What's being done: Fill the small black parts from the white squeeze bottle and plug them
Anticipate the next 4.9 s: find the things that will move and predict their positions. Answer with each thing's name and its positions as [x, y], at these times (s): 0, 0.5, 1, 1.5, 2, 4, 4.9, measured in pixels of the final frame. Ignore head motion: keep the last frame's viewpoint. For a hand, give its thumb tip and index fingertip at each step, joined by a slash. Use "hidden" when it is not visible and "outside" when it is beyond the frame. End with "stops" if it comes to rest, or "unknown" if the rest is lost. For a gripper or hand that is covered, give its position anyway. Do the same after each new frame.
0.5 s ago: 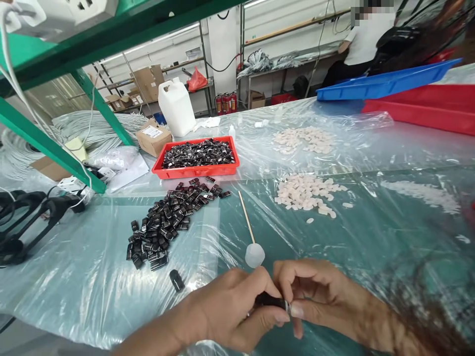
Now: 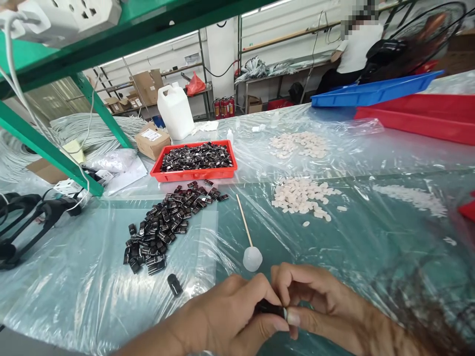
white squeeze bottle: [252, 259] [252, 259] [252, 259] [252, 259] [271, 258] [291, 289] [282, 286]
small black plastic part: [174, 285] [174, 285] [174, 285] [184, 285] [231, 245] [237, 261] [241, 266]
right hand: [285, 327]/[284, 314] [282, 231]/[283, 246] [272, 250]/[261, 240] [256, 264]/[252, 253] [275, 266]/[271, 254] [308, 319]/[280, 281] [290, 303]/[283, 264]

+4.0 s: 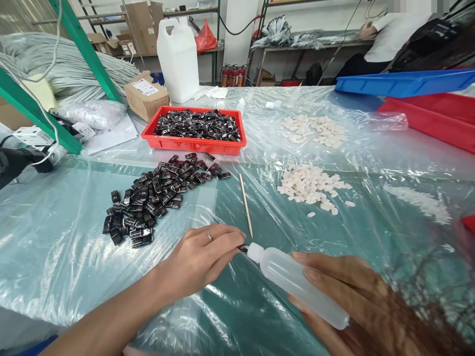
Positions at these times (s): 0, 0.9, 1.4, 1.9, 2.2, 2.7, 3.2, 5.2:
white squeeze bottle: [298, 284] [306, 289] [308, 298] [309, 243] [299, 244] [302, 252] [298, 287] [349, 240]
small black plastic part: [242, 248] [244, 254] [243, 254] [228, 250] [232, 252] [241, 245] [241, 251] [242, 254]
left hand: [238, 248]/[245, 244] [238, 250]/[247, 251] [237, 249]/[249, 253] [232, 252]/[232, 253] [231, 249]/[245, 251] [236, 250]/[241, 244] [238, 251]/[245, 246] [239, 255]/[250, 252]
right hand: [304, 309]/[297, 278] [302, 302]/[323, 266] [306, 307]/[299, 281] [317, 249]/[310, 215] [307, 243]/[292, 214] [294, 260]/[305, 221] [291, 303]/[282, 296] [335, 240]/[337, 217]

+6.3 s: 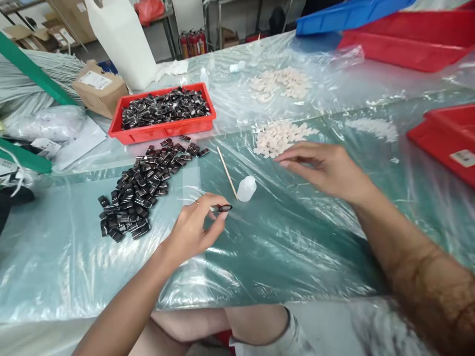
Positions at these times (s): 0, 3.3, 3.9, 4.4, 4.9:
small black plastic part: [222, 208] [217, 204] [224, 209] [238, 226] [238, 232]
small white plug: hidden [225, 200] [232, 205] [249, 228] [251, 234]
left hand: [225, 214]/[230, 206] [221, 208]/[225, 192] [227, 216]/[226, 207] [237, 229]/[243, 227] [244, 235]/[246, 234]

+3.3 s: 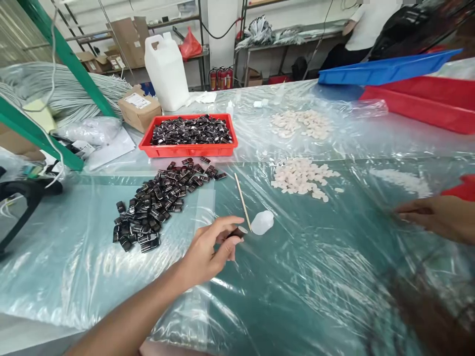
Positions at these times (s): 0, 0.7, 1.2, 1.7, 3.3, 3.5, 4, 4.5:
white squeeze bottle: [262, 222] [262, 222] [262, 222] [262, 222] [262, 222] [262, 222] [267, 225] [292, 228]
small black plastic part: [235, 232] [241, 239] [254, 261] [254, 267] hidden hidden hidden hidden
small white plug: [243, 229] [250, 237] [266, 266] [268, 273] hidden hidden hidden hidden
left hand: [238, 237]/[244, 221] [243, 246]/[244, 237] [254, 264]/[260, 263] [261, 273]/[262, 272] [185, 159]/[180, 157] [194, 183]/[190, 176] [207, 190]/[207, 184] [236, 217]/[237, 217]

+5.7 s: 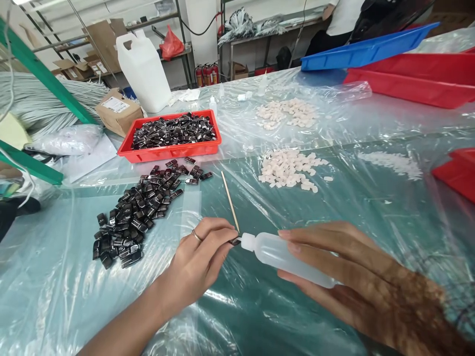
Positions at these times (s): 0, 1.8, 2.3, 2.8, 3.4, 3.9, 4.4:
white squeeze bottle: [289, 259] hidden hidden [294, 269] [303, 251] [311, 235] [305, 254]
small black plastic part: [235, 241] [239, 248] [239, 249] [240, 250] [241, 250] [225, 243] [233, 251]
left hand: [229, 242]/[240, 237] [231, 250]/[244, 243] [231, 250]/[247, 242] [230, 250]/[246, 243] [231, 250]/[244, 244] [220, 246]/[241, 244] [243, 255]/[241, 250]

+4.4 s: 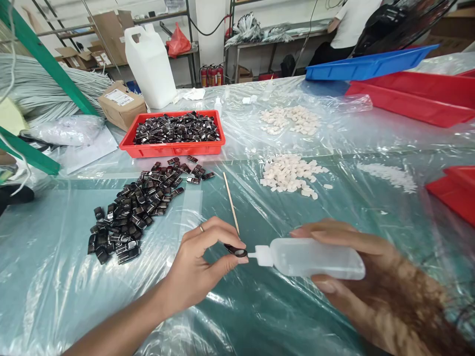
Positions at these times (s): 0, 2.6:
small black plastic part: [237, 251] [243, 260]
left hand: [247, 256]/[245, 251] [249, 259]/[251, 259]

